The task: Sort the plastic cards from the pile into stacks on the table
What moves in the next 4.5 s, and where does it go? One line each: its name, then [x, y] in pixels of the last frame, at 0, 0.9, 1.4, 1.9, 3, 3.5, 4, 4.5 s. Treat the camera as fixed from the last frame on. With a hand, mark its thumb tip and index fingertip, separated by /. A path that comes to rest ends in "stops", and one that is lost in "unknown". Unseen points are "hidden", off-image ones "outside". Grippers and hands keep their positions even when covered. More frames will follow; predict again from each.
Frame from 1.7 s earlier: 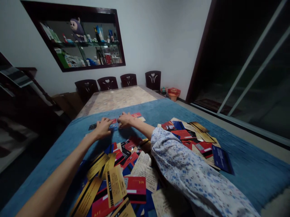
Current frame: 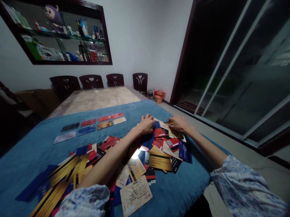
left hand: [152, 128]/[156, 125] [160, 127]/[163, 127] [160, 126]/[164, 125] [159, 124]/[163, 125] [155, 121]/[159, 115] [155, 120]/[159, 115] [158, 122]/[159, 116] [157, 123]/[159, 117]
right hand: [169, 124]/[169, 125] [166, 125]/[164, 124] [168, 126]/[163, 125] [169, 125]/[165, 124] [168, 123]/[166, 117] stops

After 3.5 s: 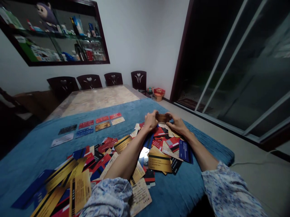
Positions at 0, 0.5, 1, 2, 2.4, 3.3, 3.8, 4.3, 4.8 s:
gold patterned card: [163, 118] [162, 118] [162, 118] [160, 120] [154, 123] [137, 126] [125, 128] [118, 129] [109, 129]
left hand: [154, 119]/[158, 114] [157, 121]/[158, 115] [156, 122]/[158, 116] [153, 124]/[154, 118] [149, 126]/[150, 121] [131, 131]/[133, 126] [119, 134]/[122, 130] [112, 135]/[115, 131] [103, 136]/[108, 129]
right hand: [168, 123]/[164, 115] [167, 123]/[164, 114] [167, 122]/[164, 114] [164, 123]/[161, 116] [159, 125]/[157, 118] [144, 128]/[141, 122] [134, 130]/[132, 126] [127, 131]/[124, 127] [118, 131]/[117, 128]

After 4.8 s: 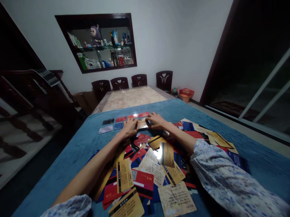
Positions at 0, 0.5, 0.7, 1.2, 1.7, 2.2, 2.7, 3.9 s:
gold patterned card: [142, 124] [135, 122] [134, 122] [134, 122] [135, 121] stops
left hand: [136, 130]/[139, 124] [130, 128]/[132, 123] [129, 127]/[131, 123] [129, 128]/[131, 124] [130, 126]/[129, 125] [128, 125]/[130, 124] [129, 125]/[132, 121] [169, 127]/[173, 122]
right hand: [149, 128]/[147, 124] [141, 126]/[139, 121] [140, 126]/[138, 121] [140, 124]/[139, 123] [141, 123]/[139, 122] [140, 122]/[139, 120] [143, 120]/[141, 118] [182, 118]/[179, 118]

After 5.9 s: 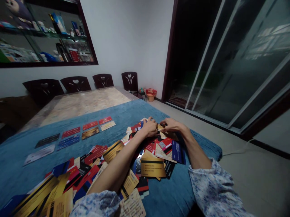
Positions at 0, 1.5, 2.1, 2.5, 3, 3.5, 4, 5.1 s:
gold card with dark stripe: [160, 127] [157, 119] [155, 118] [154, 119] [154, 120] [153, 120] [153, 121] [140, 123]
left hand: [155, 129]/[157, 129] [149, 122]/[153, 123] [150, 120]/[154, 115] [150, 120]/[153, 118] [148, 121]/[150, 118] [148, 123]/[149, 118] [147, 123]/[148, 118] [135, 129]/[137, 124]
right hand: [162, 131]/[159, 126] [163, 121]/[162, 122] [158, 116]/[157, 117] [154, 118]/[152, 118] [156, 121]/[154, 118] [156, 124]/[153, 117] [156, 124]/[153, 117] [147, 126]/[140, 119]

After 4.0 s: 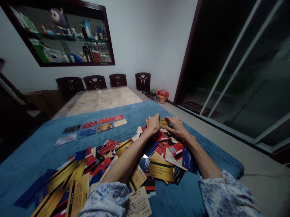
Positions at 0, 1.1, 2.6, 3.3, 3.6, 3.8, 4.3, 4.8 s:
gold card with dark stripe: [164, 123] [151, 124] [130, 114] [129, 114] [129, 114] [129, 114] [129, 114] [132, 113]
left hand: [158, 124]/[159, 120] [145, 129]/[148, 124] [126, 120]/[126, 119] [125, 119]/[125, 118] [125, 119]/[126, 118] [125, 119]/[126, 118] [125, 119]/[127, 118] [129, 117]/[131, 119]
right hand: [166, 127]/[164, 119] [157, 127]/[151, 120] [135, 117]/[133, 115] stops

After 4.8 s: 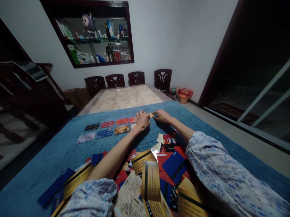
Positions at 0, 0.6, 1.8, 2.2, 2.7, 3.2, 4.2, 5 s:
red plastic card: hidden hidden [188, 150] [184, 149] [186, 145] [185, 146] [183, 138] [182, 136]
left hand: [148, 119]/[150, 121] [149, 126]/[153, 127] [188, 159]/[181, 154] [180, 151]/[177, 152] [186, 152]/[178, 150] [175, 143]/[179, 144] [171, 143]/[178, 133] [169, 140]/[175, 131]
right hand: [154, 118]/[152, 115] [163, 122]/[159, 121] [189, 152]/[185, 144] [189, 156]/[182, 144] [188, 151]/[183, 143] [191, 143]/[188, 147] [193, 145]/[181, 134] [188, 143]/[182, 131]

